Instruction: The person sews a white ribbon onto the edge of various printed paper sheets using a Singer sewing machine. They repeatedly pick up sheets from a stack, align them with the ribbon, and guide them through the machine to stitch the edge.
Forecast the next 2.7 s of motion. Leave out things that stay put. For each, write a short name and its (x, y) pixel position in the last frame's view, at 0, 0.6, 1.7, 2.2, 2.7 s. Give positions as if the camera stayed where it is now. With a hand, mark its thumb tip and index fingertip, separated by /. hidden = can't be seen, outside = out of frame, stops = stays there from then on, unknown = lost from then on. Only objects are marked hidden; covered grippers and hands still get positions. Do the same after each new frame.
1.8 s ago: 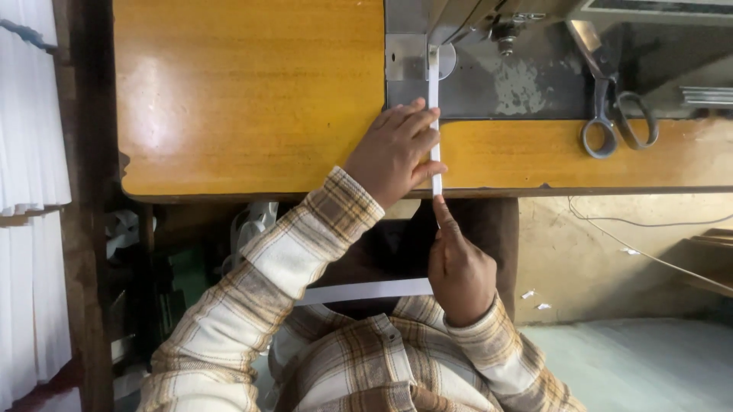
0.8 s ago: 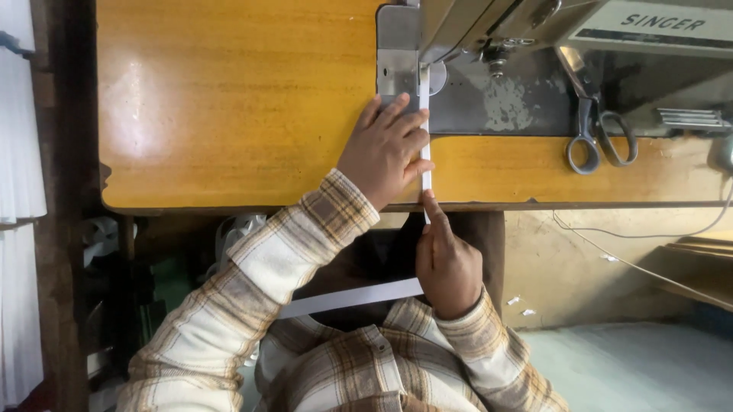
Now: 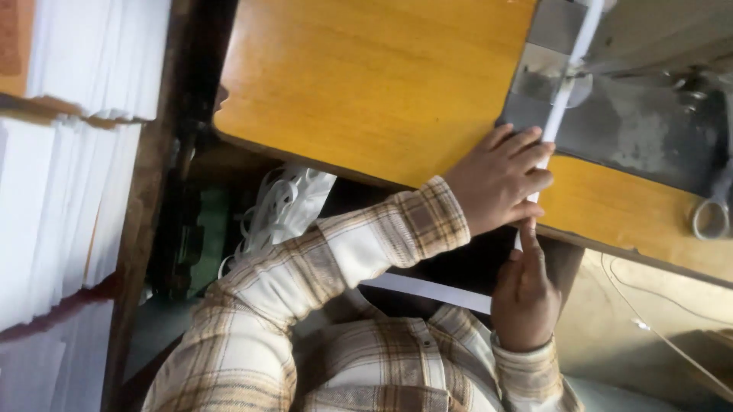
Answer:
left hand: (538, 213)/(544, 181) (544, 204)/(542, 166) (538, 206)/(544, 180) (522, 227)/(535, 214) outside

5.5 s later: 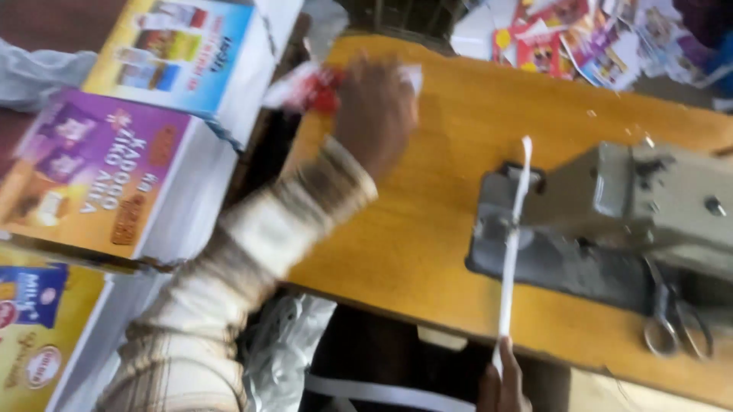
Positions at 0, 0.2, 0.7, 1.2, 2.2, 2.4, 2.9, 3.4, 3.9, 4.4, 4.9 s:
white ribbon: (505, 320) (507, 326) (524, 349) (516, 342) (527, 347) (522, 346) (527, 345) (517, 328) (517, 314) (519, 293) (517, 284)
red tomato sachet printed sheet: (341, 87) (413, 230) (467, 324) (457, 289) (476, 303) (468, 302) (478, 297) (466, 286) (467, 254) (472, 225) (473, 202)
left hand: (409, 90)/(402, 80) (470, 274)/(464, 279) (513, 398)/(507, 371) (507, 318)/(499, 307) (527, 337)/(537, 301) (528, 338)/(531, 300) (525, 339)/(536, 299) (516, 334)/(521, 294) (518, 310)/(517, 286) (509, 300)/(517, 291) (514, 275)/(520, 265)
right hand: (495, 367)/(503, 337) (494, 378)/(508, 346) (526, 390)/(531, 356) (512, 392)/(524, 358) (528, 397)/(529, 361) (514, 395)/(521, 353) (515, 396)/(530, 359) (515, 387)/(518, 352) (517, 363)/(519, 325) (517, 327)/(514, 298) (521, 300)/(515, 278)

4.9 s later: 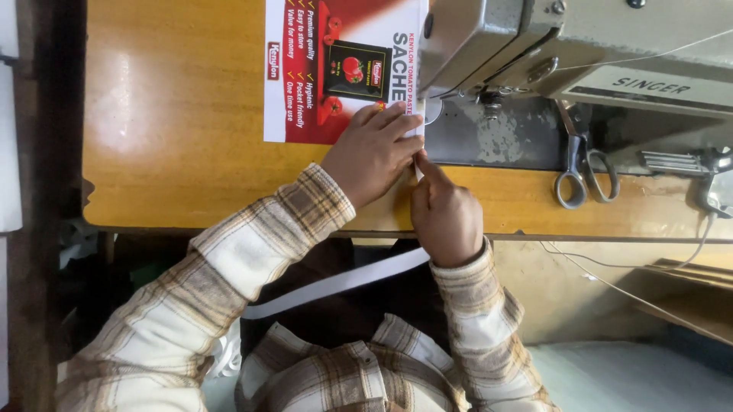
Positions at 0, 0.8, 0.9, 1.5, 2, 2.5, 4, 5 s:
white ribbon: (419, 166) (418, 222) (417, 224) (420, 216) (417, 217) (417, 219) (433, 237) (437, 229)
blue and yellow Zesta printed sheet: hidden hidden hidden hidden outside outside (365, 246) (366, 254)
left hand: (416, 157)/(422, 144) (428, 183)/(413, 165) (430, 188)/(412, 166) (416, 255)/(417, 247) outside outside (423, 243)/(410, 221) (426, 209)/(424, 196)
right hand: (424, 183)/(416, 160) (420, 279)/(417, 242) (421, 282)/(419, 245) (420, 278)/(423, 247) (419, 281)/(410, 244) (419, 282)/(414, 241) (444, 278)/(435, 245) (436, 277)/(437, 240)

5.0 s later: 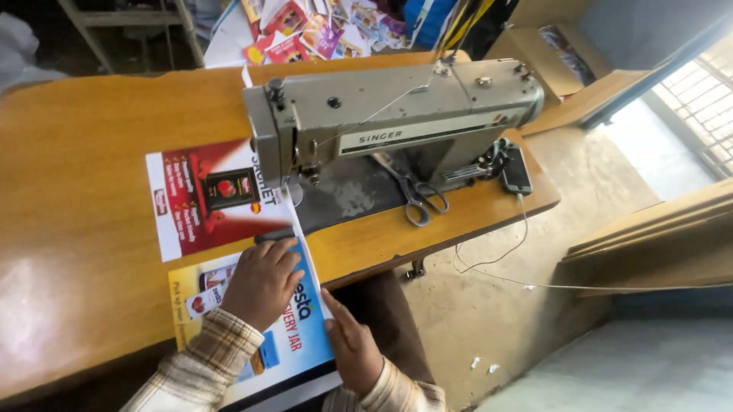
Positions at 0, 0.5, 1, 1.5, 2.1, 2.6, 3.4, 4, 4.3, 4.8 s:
white ribbon: (317, 284) (309, 289) (309, 286) (307, 279) (302, 260) (301, 257) (305, 267) (307, 273) stops
blue and yellow Zesta printed sheet: (250, 320) (240, 322) (238, 313) (235, 308) (233, 283) (228, 270) (227, 259) (228, 263) stops
left hand: (302, 272)/(297, 263) (293, 274)/(299, 253) (310, 276)/(297, 254) (313, 270)/(296, 242) (306, 248)/(290, 223) (302, 241)/(294, 228) (304, 244)/(294, 229) (305, 252)/(293, 224) (309, 255)/(294, 219) (311, 257)/(295, 238)
right hand: (329, 322)/(323, 293) (323, 334)/(314, 306) (322, 328)/(313, 301) (319, 320)/(306, 291) (319, 297)/(307, 270) (312, 293)/(305, 266) (319, 311)/(313, 279) (318, 315)/(318, 285) (318, 317)/(317, 283) (316, 315)/(312, 284)

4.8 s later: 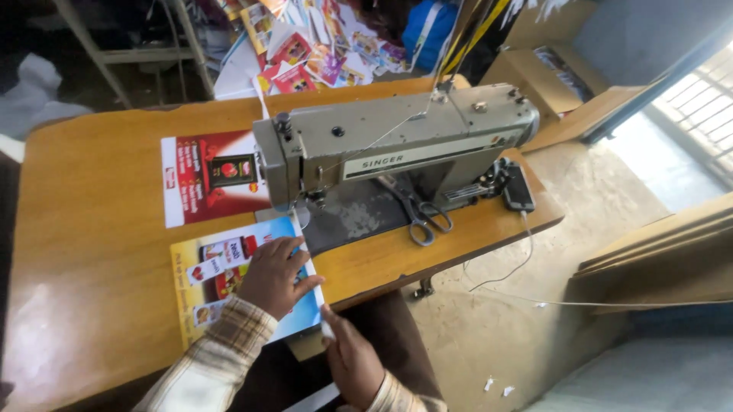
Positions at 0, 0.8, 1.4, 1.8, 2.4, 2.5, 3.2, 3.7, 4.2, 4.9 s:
white ribbon: (320, 295) (318, 298) (318, 290) (312, 286) (308, 273) (306, 267) (299, 246) (302, 255) (316, 295) (310, 298)
blue and yellow Zesta printed sheet: (244, 290) (246, 288) (247, 285) (248, 281) (241, 256) (238, 249) (232, 221) stops
left hand: (322, 279)/(306, 260) (317, 288)/(310, 272) (321, 294)/(310, 266) (316, 294)/(305, 262) (310, 269)/(302, 252) (310, 272)/(306, 258) (296, 253)/(299, 244) (302, 254)/(301, 249) (313, 269)/(301, 257) (20, 374)/outside
right hand: (328, 339)/(323, 307) (336, 343)/(322, 308) (333, 343)/(323, 303) (329, 338)/(316, 303) (323, 310)/(309, 282) (321, 300)/(308, 275) (309, 265)/(297, 252) (311, 276)/(303, 262) (335, 343)/(323, 314) (328, 346)/(319, 321)

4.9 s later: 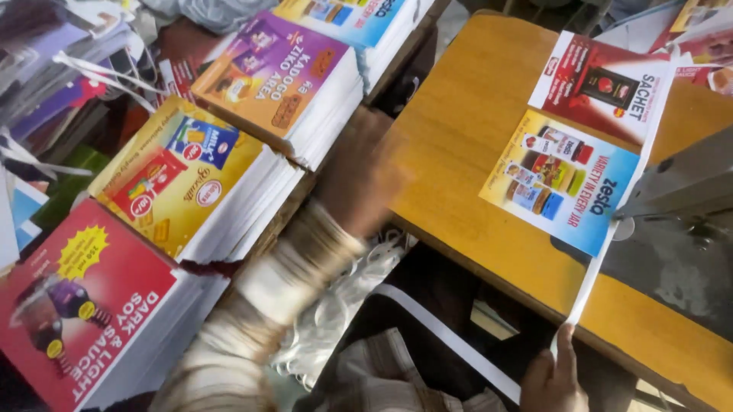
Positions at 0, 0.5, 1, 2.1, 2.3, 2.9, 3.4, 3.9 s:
purple and orange Kadogo printed sheet: (270, 74) (275, 73) hidden (482, 227) stops
left hand: (405, 176)/(401, 142) (303, 135)/(295, 137) unknown

